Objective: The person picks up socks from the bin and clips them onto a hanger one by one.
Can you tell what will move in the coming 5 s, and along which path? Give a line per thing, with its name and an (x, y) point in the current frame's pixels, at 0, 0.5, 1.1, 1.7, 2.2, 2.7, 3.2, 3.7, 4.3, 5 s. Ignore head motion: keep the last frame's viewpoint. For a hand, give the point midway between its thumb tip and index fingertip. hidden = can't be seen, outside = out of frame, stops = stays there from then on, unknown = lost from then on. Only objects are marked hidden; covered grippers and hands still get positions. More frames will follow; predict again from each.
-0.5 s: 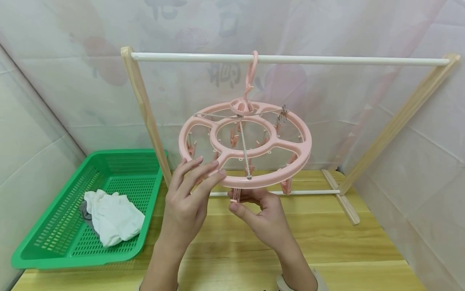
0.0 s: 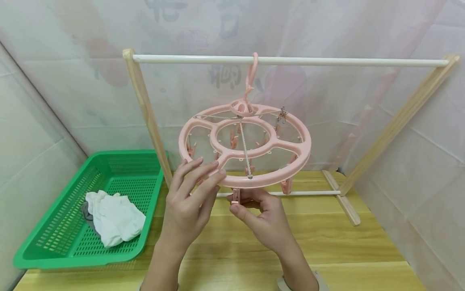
white sock: (120, 213) (120, 213) (120, 213) (120, 213) (120, 213) (127, 209) (128, 209) (126, 206) (138, 189) (163, 222)
left hand: (228, 180) (205, 187) (152, 201) (143, 217) (148, 225) (145, 236) (139, 230) (135, 222) (114, 180) (162, 214)
right hand: (238, 203) (243, 199) (246, 197) (250, 195) (252, 194) (252, 194) (252, 194) (251, 194) (256, 193) (256, 193)

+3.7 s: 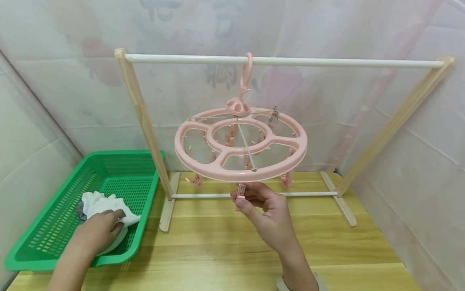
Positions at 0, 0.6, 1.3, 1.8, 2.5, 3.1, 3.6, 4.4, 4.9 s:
white sock: (115, 208) (123, 190) (147, 223) (152, 220) (180, 236) (198, 224) (215, 223) (216, 217) (218, 219)
left hand: (129, 223) (106, 181) (156, 215) (154, 217) (170, 196) (190, 192) (209, 194) (218, 198) (222, 198)
right hand: (245, 195) (250, 194) (250, 194) (251, 192) (250, 194) (248, 194) (250, 192) (256, 192) (263, 189)

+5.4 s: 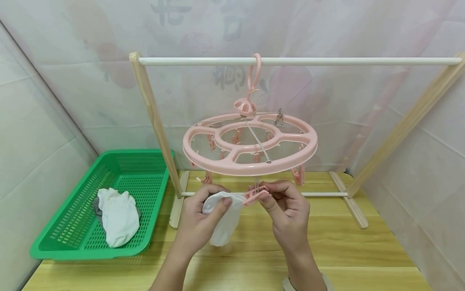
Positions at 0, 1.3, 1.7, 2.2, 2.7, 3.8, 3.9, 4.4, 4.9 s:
white sock: (227, 217) (229, 221) (239, 226) (249, 230) stops
left hand: (236, 200) (241, 202) (247, 213) (263, 188) (266, 181) (252, 181) (251, 181) (251, 182) (262, 190)
right hand: (269, 191) (260, 193) (254, 196) (250, 196) (245, 198) (301, 165) (298, 166) (291, 172) (284, 177)

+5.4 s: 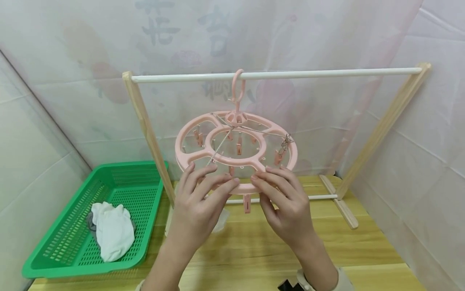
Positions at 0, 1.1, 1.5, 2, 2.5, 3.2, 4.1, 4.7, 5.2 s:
left hand: (241, 186) (239, 186) (239, 186) (202, 184) (161, 193) (133, 208) unknown
right hand: (263, 185) (253, 194) (252, 195) (248, 198) stops

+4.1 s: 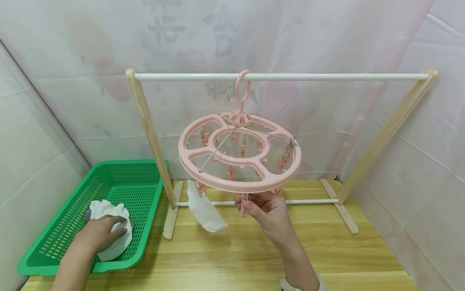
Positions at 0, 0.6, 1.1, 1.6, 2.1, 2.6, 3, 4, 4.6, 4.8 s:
white sock: (115, 233) (119, 234) (121, 231) (124, 230) (138, 222) (160, 231) (183, 234) (224, 233) (225, 230) (225, 229)
right hand: (249, 200) (250, 200) (250, 200) (250, 201) (250, 200) (251, 198) (252, 199) (257, 199) (262, 197) (261, 197)

